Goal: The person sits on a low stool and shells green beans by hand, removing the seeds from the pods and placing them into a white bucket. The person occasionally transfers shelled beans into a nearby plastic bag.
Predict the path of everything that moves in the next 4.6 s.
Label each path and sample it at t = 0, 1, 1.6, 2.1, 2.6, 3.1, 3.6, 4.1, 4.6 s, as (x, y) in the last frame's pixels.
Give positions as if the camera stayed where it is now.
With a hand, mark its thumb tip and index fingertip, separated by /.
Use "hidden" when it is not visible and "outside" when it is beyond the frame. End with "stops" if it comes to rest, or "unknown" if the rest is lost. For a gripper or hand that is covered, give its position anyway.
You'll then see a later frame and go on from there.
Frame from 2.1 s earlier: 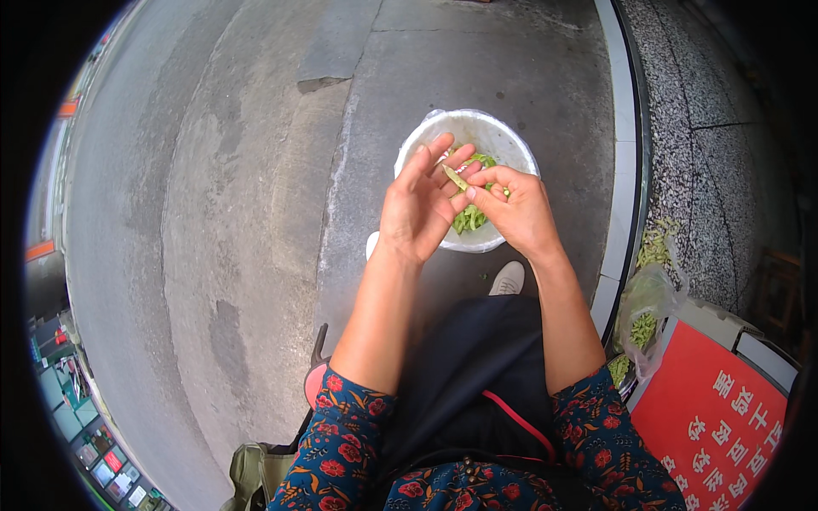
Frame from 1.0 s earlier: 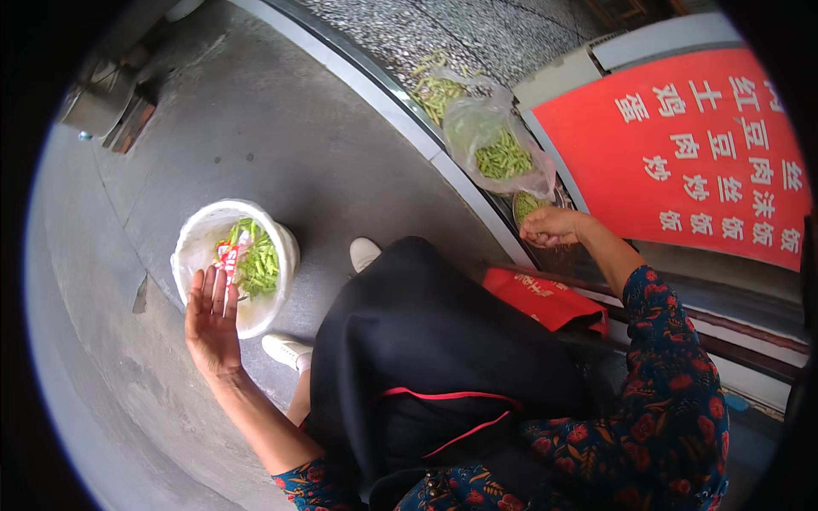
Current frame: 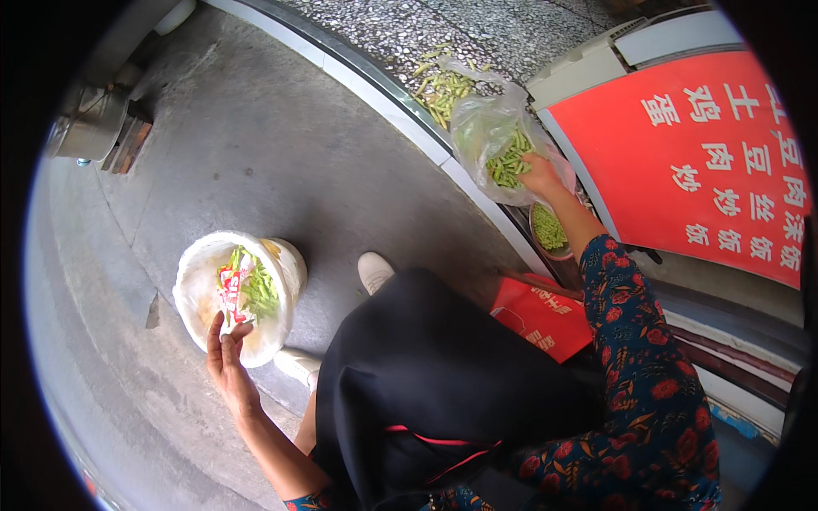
handful of green bean pods: hidden (528, 162) (419, 160) (210, 350) (200, 338) (203, 336) (218, 341) (198, 354) (199, 360)
green bean pod: hidden hidden hidden hidden hidden hidden (187, 308) (214, 321) (205, 338)
left hand: (226, 334)/(223, 315) (241, 327)/(233, 311) (244, 312)/(273, 270) (184, 350)/(179, 325) (186, 321)/(182, 309) (193, 310)/(191, 301) (185, 337)/(200, 333) (198, 333)/(200, 329) (196, 339)/(201, 337)
right hand: (519, 178)/(524, 155) (522, 162)/(526, 155) (418, 176)/(407, 159) (215, 350)/(196, 339) (196, 354)/(185, 341) (182, 358)/(169, 341) (187, 310)/(166, 294) (205, 318)/(212, 316) (207, 333)/(216, 338)

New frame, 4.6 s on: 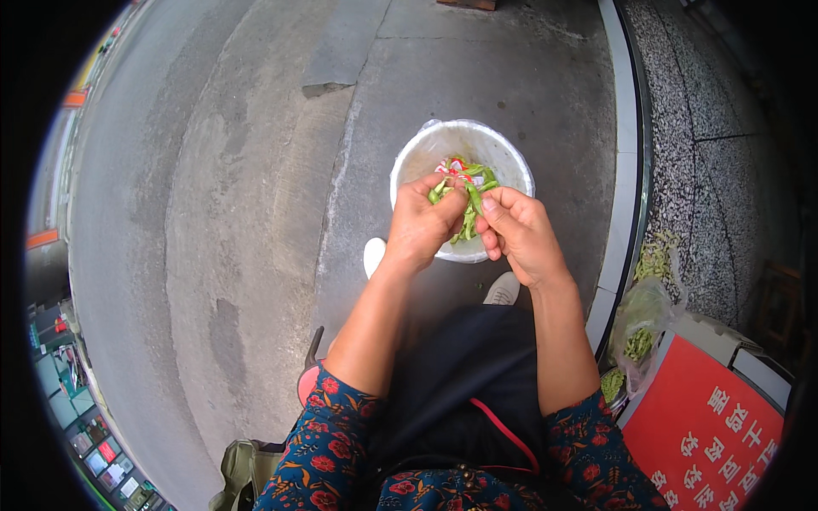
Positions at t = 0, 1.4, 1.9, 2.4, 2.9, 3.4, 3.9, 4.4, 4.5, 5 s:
handful of green bean pods: (440, 194) (427, 189) (454, 217) (448, 204) (436, 195) (440, 198) (439, 198) (434, 191) (431, 190) (444, 214)
green bean pod: hidden hidden (476, 191) (483, 186) (475, 192) (479, 197) (480, 212) hidden hidden hidden
handful of shelled green beans: hidden hidden hidden hidden (523, 210) (520, 209) (514, 210) (508, 211) (514, 203) (499, 209)
left hand: (469, 187)/(471, 191) (459, 181)/(464, 180) (461, 171)/(489, 186) (477, 190)/(477, 197) (477, 200)/(468, 193) (477, 204)/(473, 200) (476, 204)/(470, 208) (467, 189)/(467, 189) (463, 184)/(465, 182) (441, 159)/(478, 181)
right hand: (485, 200)/(476, 207) (503, 182)/(487, 184) (488, 184)/(481, 189) (494, 181)/(488, 179) (485, 200)/(483, 201) (490, 204)/(487, 210) (486, 198)/(490, 208) (504, 198)/(495, 194) (517, 193)/(504, 186) (463, 201)/(460, 201)

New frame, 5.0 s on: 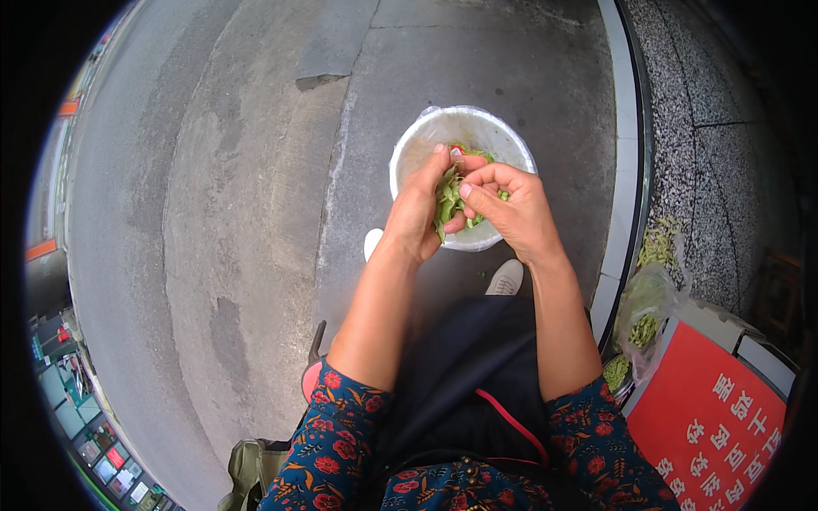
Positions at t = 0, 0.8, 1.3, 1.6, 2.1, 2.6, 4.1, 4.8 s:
handful of green bean pods: (447, 202) (443, 203) (443, 205) (442, 224) (450, 188) (455, 199) (447, 180) (437, 175)
green bean pod: hidden (455, 158) (458, 165) (472, 194) (476, 173) (469, 195) (486, 170) (478, 161)
handful of shelled green beans: (504, 195) (512, 195) (517, 194) hidden hidden hidden (535, 187) (527, 186)
left hand: (442, 146)/(481, 167) (459, 159)/(470, 178) (458, 171)/(457, 184) (468, 199)/(473, 208) (480, 186)/(479, 193) (470, 200)/(464, 193) (484, 178)/(484, 171) (475, 171)/(474, 165)
right hand: (467, 188)/(464, 188) (486, 175)/(486, 161) (486, 178)/(479, 177) (554, 147)/(545, 144) (482, 183)/(480, 169) (484, 206)/(482, 198) (489, 173)/(487, 159) (504, 169)/(499, 172)

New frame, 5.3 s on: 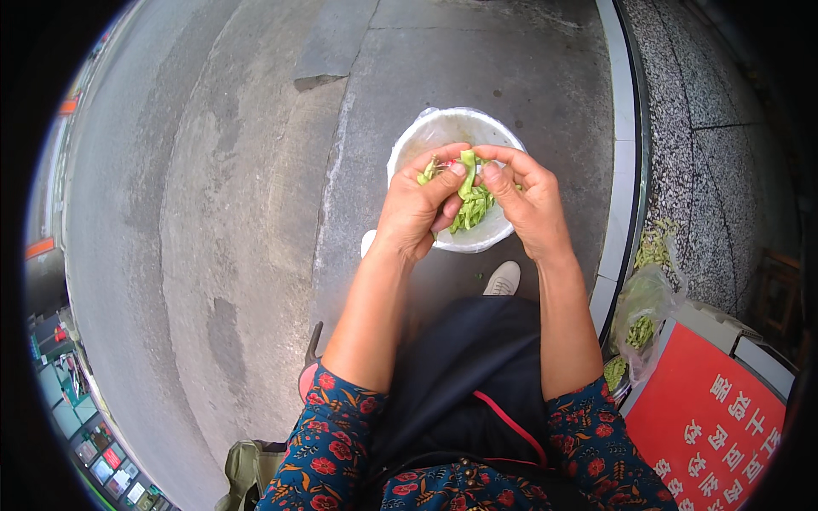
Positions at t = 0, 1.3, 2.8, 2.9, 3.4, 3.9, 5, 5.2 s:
handful of green bean pods: (428, 174) (433, 193) (432, 178) (431, 178) (434, 178) (434, 181) (428, 177) (413, 170)
green bean pod: hidden (460, 164) (465, 171) (464, 171) (474, 166) (469, 178) (473, 175) (463, 171)
handful of shelled green beans: (519, 188) (530, 200) hidden hidden (516, 190) (510, 198) (491, 210) (496, 210)
left hand: (465, 167)/(468, 155) (411, 149)/(453, 136) (462, 171)/(464, 177) (461, 171)/(463, 178) (468, 170)/(467, 178) (476, 175)/(472, 183) (460, 168)/(462, 174) (446, 159)/(447, 168)
right hand: (488, 169)/(478, 161) (522, 164)/(500, 153) (475, 187)/(485, 183) (474, 187)/(484, 185) (489, 173)/(487, 178) (478, 182)/(482, 202) (481, 187)/(469, 189) (488, 190)/(472, 188)

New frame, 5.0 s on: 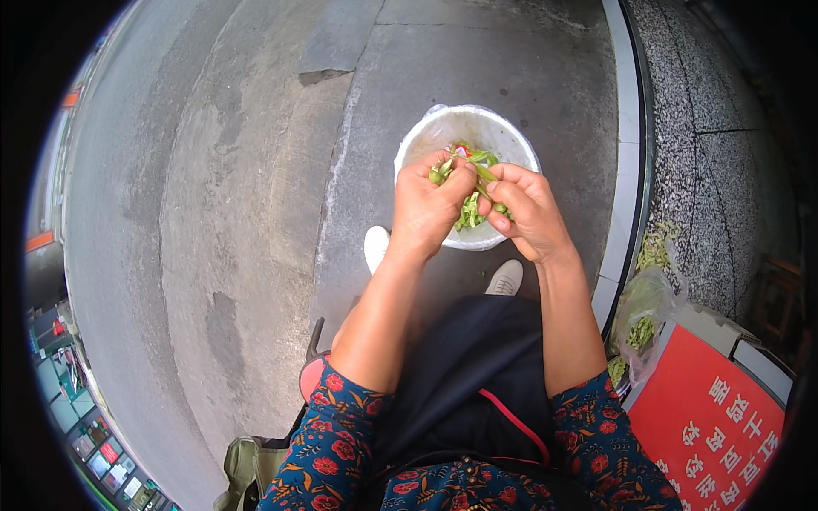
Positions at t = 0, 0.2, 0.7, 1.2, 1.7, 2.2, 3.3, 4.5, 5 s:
handful of green bean pods: (438, 174) (423, 166) (441, 192) (462, 202) (453, 187) (439, 177) (440, 177) (462, 200) (449, 180)
green bean pod: hidden hidden hidden hidden (498, 194) (484, 171) (482, 173) hidden hidden
handful of shelled green beans: (501, 208) (505, 209) (534, 200) (519, 187) (541, 184) (534, 190) (526, 191) (520, 195) (534, 189)
left hand: (471, 165)/(473, 171) (457, 156)/(458, 165) (427, 131)/(479, 155) (459, 147)/(496, 153) (492, 185)/(489, 190) (478, 168)/(481, 174) (471, 170)/(476, 175) (444, 147)/(497, 160) (476, 164)/(483, 172)
right hand: (491, 185)/(479, 187) (498, 188)/(482, 186) (545, 178)/(518, 168) (487, 171)/(476, 172) (510, 170)/(501, 175) (499, 171)/(493, 186) (493, 177)/(485, 191) (481, 188)/(476, 187) (497, 178)/(496, 180)

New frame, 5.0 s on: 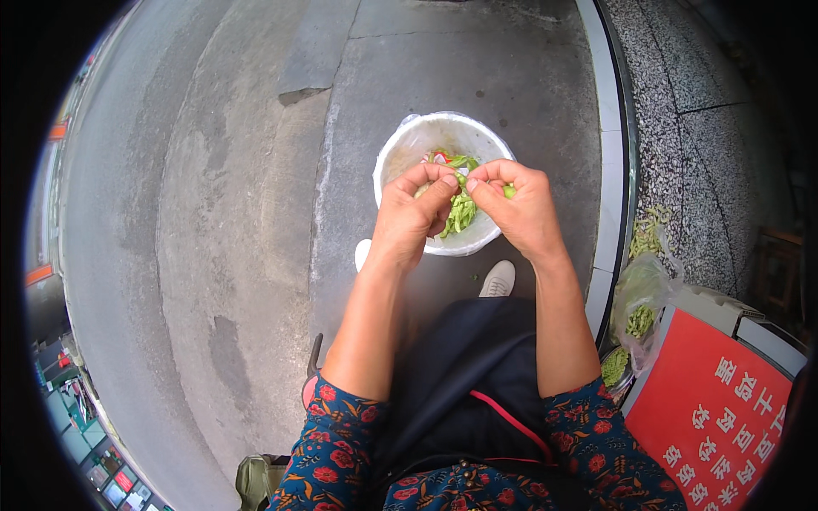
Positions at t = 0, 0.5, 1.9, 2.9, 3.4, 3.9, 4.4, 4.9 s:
handful of shelled green beans: (509, 190) (505, 194) (510, 190) (493, 200) (494, 195) hidden hidden hidden
left hand: (448, 172)/(456, 179) (457, 183)/(455, 189) (397, 156)/(431, 156) (456, 179)/(457, 187) (451, 181)/(456, 182) (455, 178)/(463, 185) (453, 173)/(458, 179) (451, 168)/(457, 171)

